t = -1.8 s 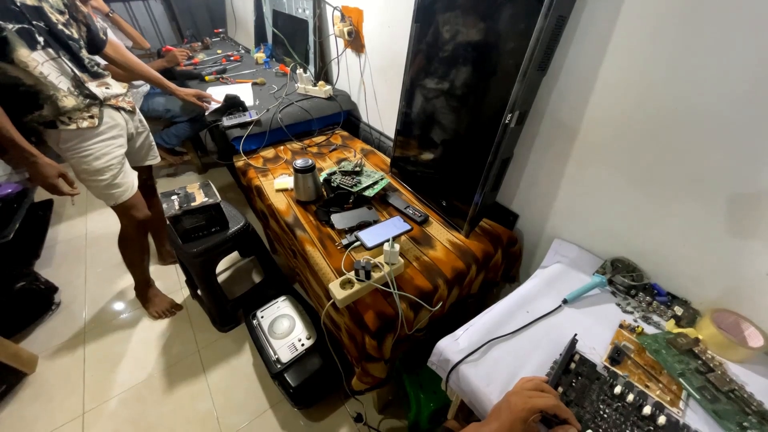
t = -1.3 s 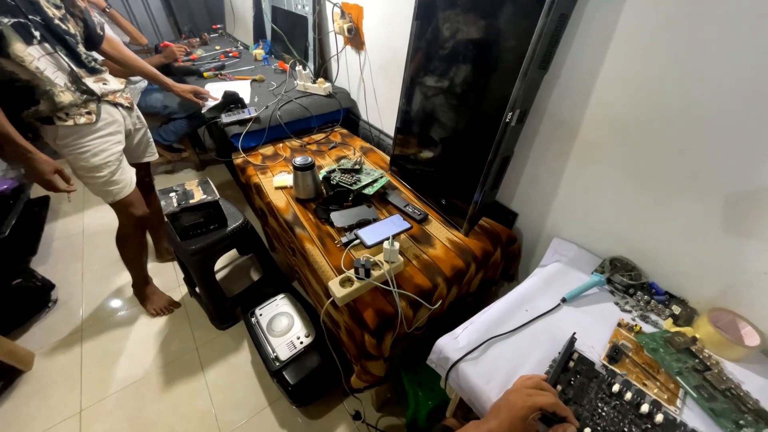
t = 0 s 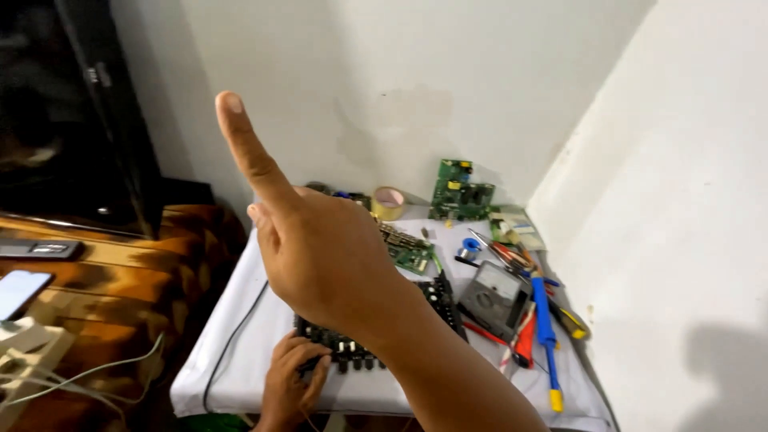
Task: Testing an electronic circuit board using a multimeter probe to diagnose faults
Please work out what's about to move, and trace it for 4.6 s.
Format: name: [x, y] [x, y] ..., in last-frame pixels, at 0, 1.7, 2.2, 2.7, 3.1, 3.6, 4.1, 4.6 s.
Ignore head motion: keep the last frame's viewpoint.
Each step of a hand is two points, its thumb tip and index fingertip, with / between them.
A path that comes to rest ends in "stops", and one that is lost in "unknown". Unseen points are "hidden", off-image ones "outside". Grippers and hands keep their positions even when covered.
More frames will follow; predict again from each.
red multimeter probe: [484, 332] [484, 332] [484, 332] [484, 332] [484, 332] [484, 332] [486, 348] [473, 367]
black multimeter probe: hidden [323, 363] [324, 362] [326, 360] [303, 348] [323, 364] stops
left hand: [326, 357]/[327, 354] [338, 355]/[337, 351] [340, 351]/[341, 345] [339, 353]/[342, 344] [322, 343]/[324, 336] [342, 355]/[342, 353] [339, 355]/[340, 353] [334, 357]/[337, 358]

